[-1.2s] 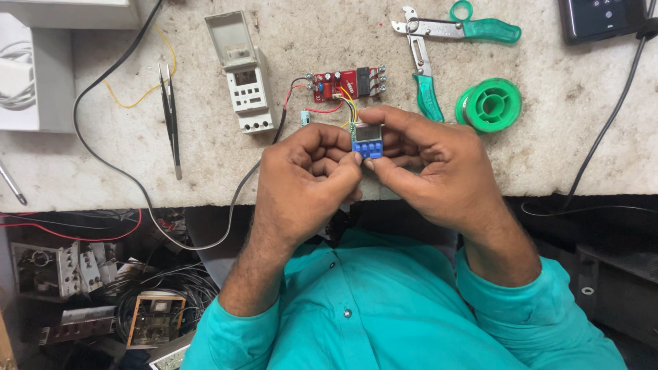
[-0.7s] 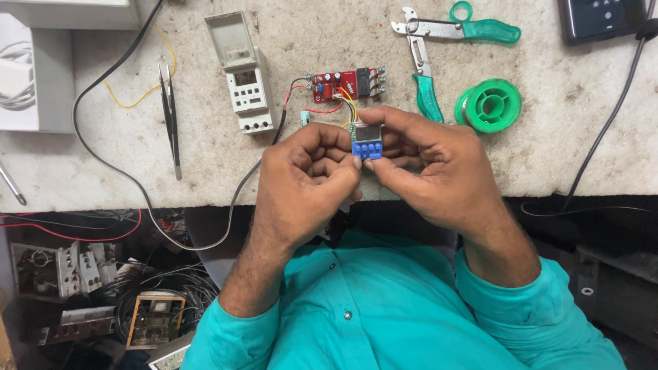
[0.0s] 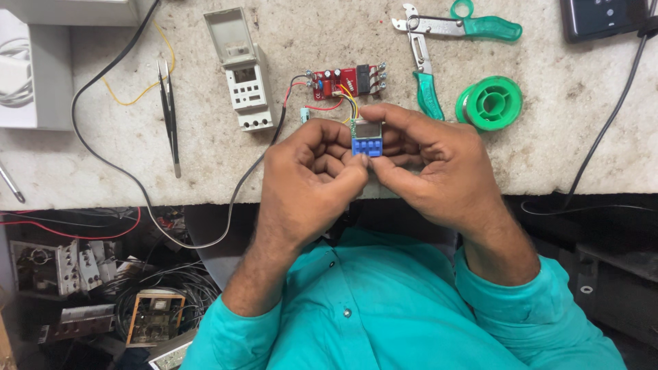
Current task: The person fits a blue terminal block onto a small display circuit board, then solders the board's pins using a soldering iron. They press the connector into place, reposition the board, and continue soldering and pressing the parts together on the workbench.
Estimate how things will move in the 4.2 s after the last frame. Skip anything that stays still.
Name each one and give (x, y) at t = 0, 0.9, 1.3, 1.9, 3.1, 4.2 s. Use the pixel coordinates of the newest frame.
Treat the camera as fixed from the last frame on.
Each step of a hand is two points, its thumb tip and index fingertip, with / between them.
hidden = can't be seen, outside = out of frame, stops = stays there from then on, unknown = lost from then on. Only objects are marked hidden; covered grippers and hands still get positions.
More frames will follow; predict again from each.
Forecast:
blue terminal block: (367, 147) (365, 148) (366, 145) (362, 141) (366, 138) (406, 131)
left hand: (359, 158)/(355, 145) (357, 152)/(353, 144) (348, 155)/(353, 139) (279, 244)/(273, 228) (273, 248)/(269, 240) (270, 241)/(266, 233)
right hand: (375, 162)/(367, 109) (375, 163)/(367, 109) (374, 159)/(366, 107) (368, 154)/(361, 110) (375, 153)/(382, 145) (387, 188)/(389, 175)

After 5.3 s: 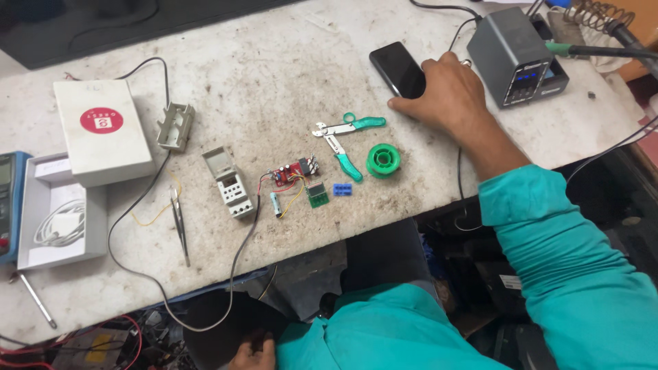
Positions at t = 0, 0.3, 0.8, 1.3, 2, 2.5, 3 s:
black smartphone: (399, 71) (397, 69) (400, 68) (416, 49) (406, 56) (403, 68) (408, 73)
left hand: (272, 319)/(262, 313) (271, 322)/(260, 314) (273, 333)/(264, 326) (272, 329)/(261, 322) stops
right hand: (394, 107)/(429, 78) (398, 100)/(429, 63) (405, 97)/(428, 58) (401, 80)/(429, 34) (403, 103)/(419, 22) (398, 106)/(412, 38) (427, 87)/(401, 48)

